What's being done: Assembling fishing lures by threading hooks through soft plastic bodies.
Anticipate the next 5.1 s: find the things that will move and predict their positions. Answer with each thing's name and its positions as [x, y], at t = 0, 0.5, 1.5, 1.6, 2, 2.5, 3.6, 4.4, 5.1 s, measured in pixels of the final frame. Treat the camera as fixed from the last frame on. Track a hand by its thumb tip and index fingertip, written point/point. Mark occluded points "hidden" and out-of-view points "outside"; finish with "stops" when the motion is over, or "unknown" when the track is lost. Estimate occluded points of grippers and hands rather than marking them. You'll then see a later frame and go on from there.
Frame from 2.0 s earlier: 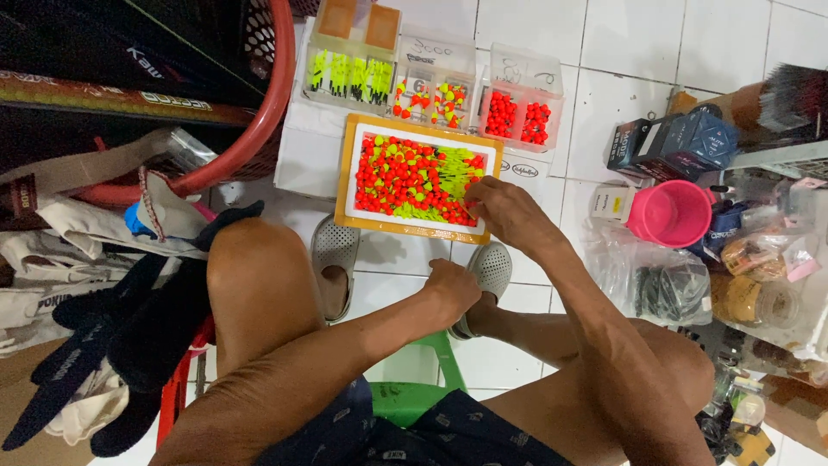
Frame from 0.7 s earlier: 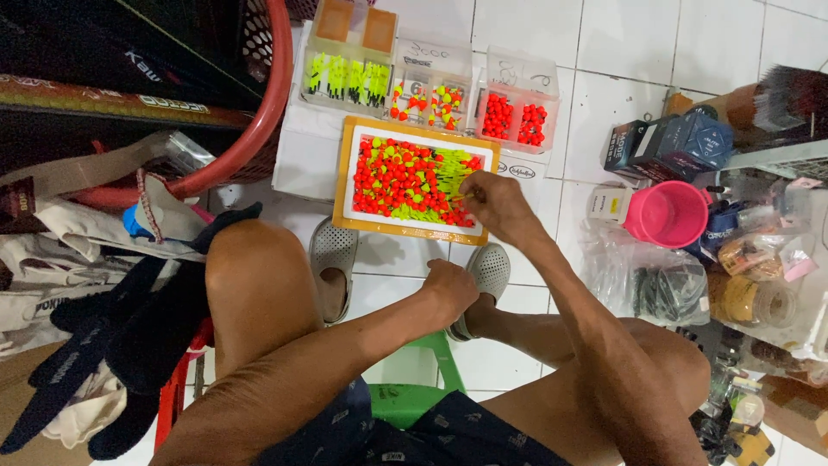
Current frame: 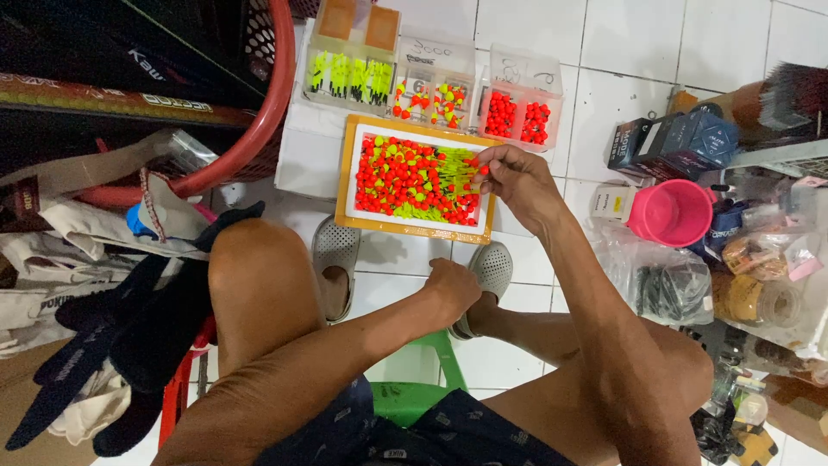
small red-headed fishing float: [481, 171] [518, 148] hidden hidden hidden hidden hidden hidden hidden
left hand: [437, 303]/[458, 293] [440, 300]/[456, 292] [447, 298]/[458, 288] [449, 297]/[461, 285] [441, 300]/[456, 292] [445, 294]/[455, 288] [481, 168]/[490, 161] [350, 76]/[363, 88] [369, 48]/[374, 54]
right hand: [492, 164]/[478, 158] [518, 139]/[516, 127] [455, 184]/[454, 175] [455, 183]/[452, 176] [467, 177]/[464, 173] [456, 174]/[453, 164] [593, 108]/[582, 98] [625, 108]/[616, 102] [582, 119]/[576, 116]

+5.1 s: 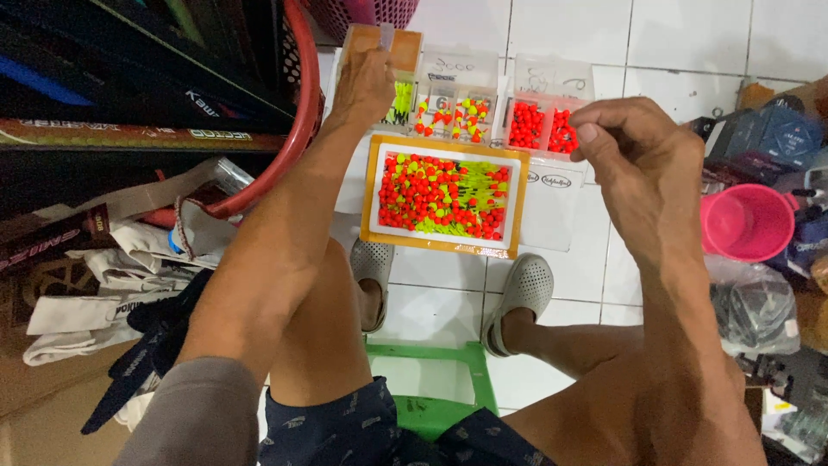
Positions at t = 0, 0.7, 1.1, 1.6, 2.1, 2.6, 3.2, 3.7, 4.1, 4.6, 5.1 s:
neon yellow stick lure with black tip: hidden hidden hidden hidden hidden [509, 147] [514, 143] [505, 133] [509, 139] [525, 128] [524, 123]
neon yellow stick lure with black tip: hidden hidden hidden hidden hidden [512, 146] [531, 127] [561, 110] [536, 122] [530, 123] [527, 123]
neon yellow stick lure with black tip: hidden hidden hidden hidden hidden [514, 145] [536, 123] [564, 107] [540, 119] [533, 121] [530, 122]
left hand: [387, 69]/[393, 74] [473, 191]/[475, 177] [463, 180]/[477, 188] [475, 180]/[470, 185] [489, 151]/[489, 151] [519, 129]/[520, 124] [518, 118]/[525, 115] [519, 107]/[529, 89] [527, 112]/[528, 109] [537, 120]/[545, 93] [534, 115]/[537, 107]
right hand: [579, 128]/[574, 126] [588, 133]/[576, 124] [581, 135]/[569, 129] [575, 135]/[565, 132] [546, 159]/[542, 150] [503, 162]/[501, 164] [523, 140]/[521, 153] [547, 124]/[545, 136] [528, 140]/[529, 148] [518, 146]/[529, 138] [521, 140]/[531, 142]

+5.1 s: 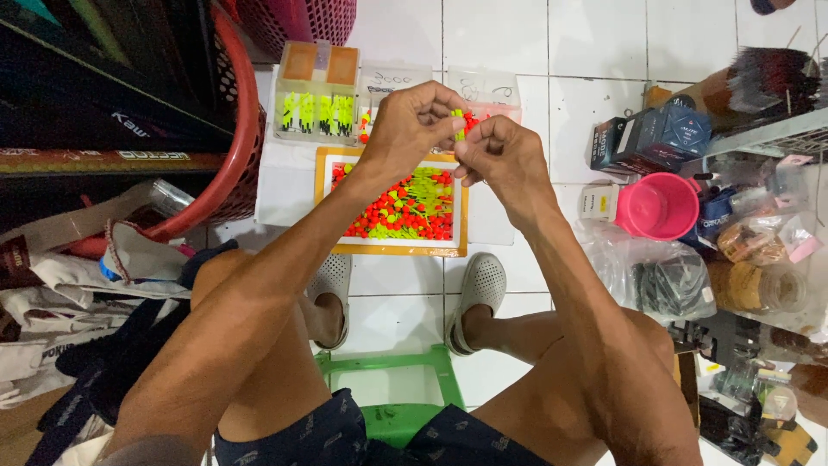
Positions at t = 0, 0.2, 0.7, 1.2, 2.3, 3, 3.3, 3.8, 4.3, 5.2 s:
neon yellow stick lure with black tip: [457, 128] [453, 132] [454, 138] [453, 136] [453, 148] [457, 123] [448, 108] [466, 101] [452, 92] hidden
neon yellow stick lure with black tip: [459, 128] [456, 131] [457, 137] [457, 136] [457, 148] [462, 129] [465, 120] [480, 116] [476, 115] [468, 117]
neon yellow stick lure with black tip: [462, 127] [458, 130] [459, 134] [461, 125] [461, 139] [466, 127] [471, 121] [485, 115] [483, 117] [474, 118]
left hand: [465, 121]/[467, 113] [460, 114]/[461, 106] [458, 119]/[463, 115] [454, 111]/[464, 97] [456, 121]/[463, 119] [457, 124]/[458, 119] [447, 100]/[449, 93] [465, 102]/[470, 87] [451, 94]/[453, 61] [329, 104]/[339, 89]
right hand: [456, 144]/[465, 145] [468, 140]/[465, 142] [468, 139]/[459, 143] [464, 144]/[466, 139] [463, 144]/[458, 146] [457, 142]/[462, 129] [458, 133]/[466, 121] [475, 129]/[479, 118] [474, 129]/[477, 118] [465, 134]/[471, 123]

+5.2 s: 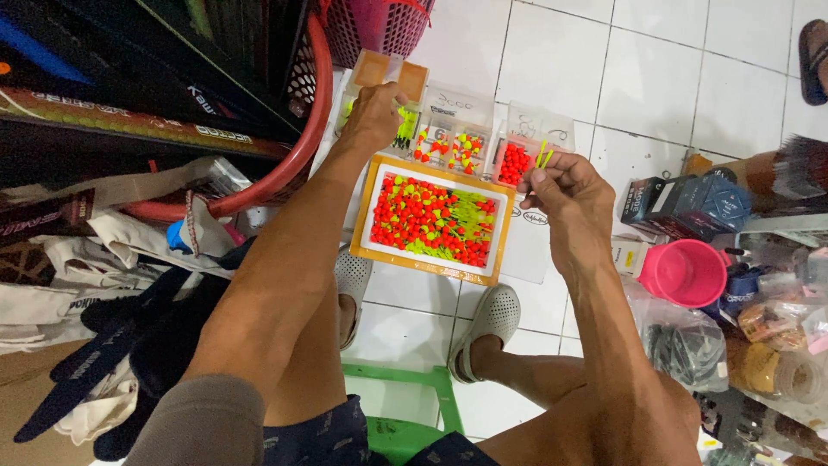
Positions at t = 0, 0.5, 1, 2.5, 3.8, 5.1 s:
neon yellow stick lure with black tip: [540, 158] [527, 160] [532, 157] [556, 177] [560, 193] [552, 206]
neon yellow stick lure with black tip: [546, 160] [533, 163] [538, 162] [610, 155] [618, 161] [605, 155]
left hand: [393, 116]/[406, 104] [463, 140]/[484, 126] [529, 164]/[534, 155] [549, 183]/[566, 173] [555, 195]/[569, 189] [557, 202]/[565, 192]
right hand: [534, 174]/[542, 164] [524, 174]/[528, 165] [525, 173]/[530, 166] [612, 152]/[635, 138] [615, 160]/[643, 144] [594, 160]/[620, 138]

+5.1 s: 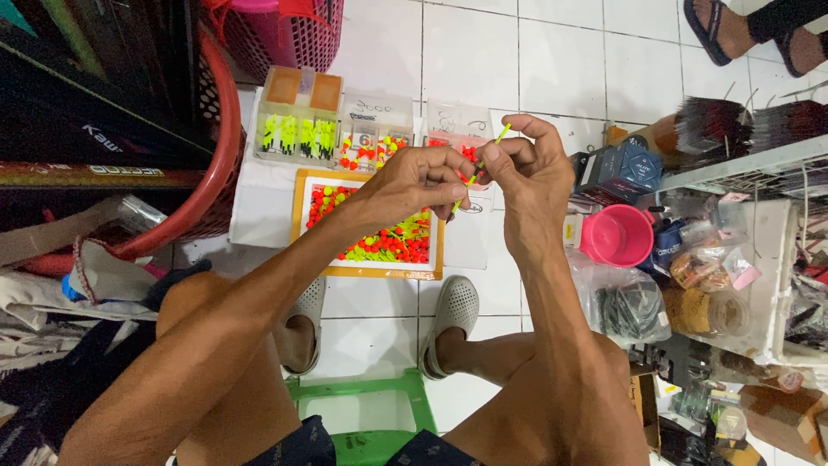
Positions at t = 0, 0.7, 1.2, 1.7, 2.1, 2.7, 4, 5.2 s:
neon yellow stick lure with black tip: [462, 195] [463, 196] [461, 179] [449, 161] [448, 158] [448, 158] [398, 109] hidden
neon yellow stick lure with black tip: [498, 140] [527, 130] [513, 130] [496, 140] [491, 141] [466, 158] [403, 111] hidden
left hand: [464, 191]/[472, 180] [468, 192]/[473, 188] [463, 179]/[474, 155] [448, 150]/[454, 131] [447, 148]/[453, 125] [451, 155]/[456, 124] [398, 97]/[391, 69] [309, 120]/[322, 109]
right hand: [487, 146]/[509, 122] [522, 133]/[525, 125] [507, 139]/[527, 108] [490, 147]/[503, 121] [486, 150]/[495, 122] [463, 161]/[471, 133] [478, 150]/[478, 141] [468, 161]/[466, 156]

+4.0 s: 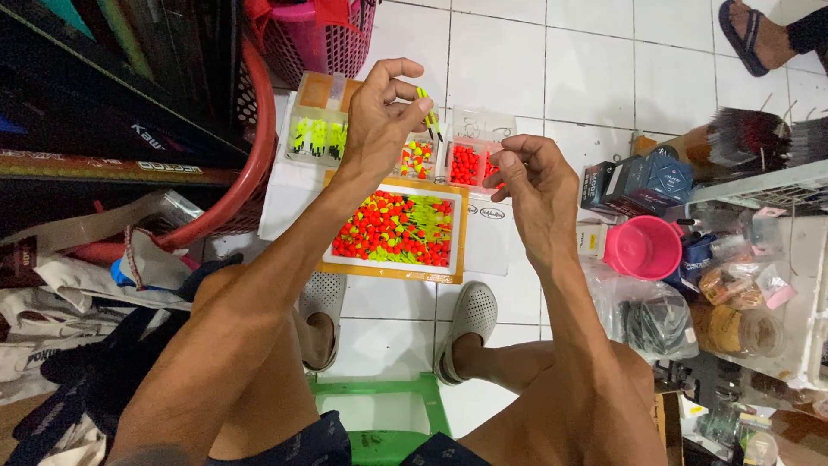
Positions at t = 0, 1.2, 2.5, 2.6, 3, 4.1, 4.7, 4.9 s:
left hand: [427, 101]/[421, 74] [338, 123]/[350, 112] [302, 123]/[317, 108] [328, 110]/[348, 107] [450, 140]/[434, 155] [406, 205]/[397, 205] [398, 207]/[389, 213] [392, 207]/[386, 214]
right hand: [504, 154]/[504, 146] [493, 164]/[491, 159] [474, 176]/[473, 171] [472, 181]/[468, 178] [450, 226]/[446, 228] [417, 244]/[414, 240] [420, 239]/[417, 234] [430, 240]/[426, 237]

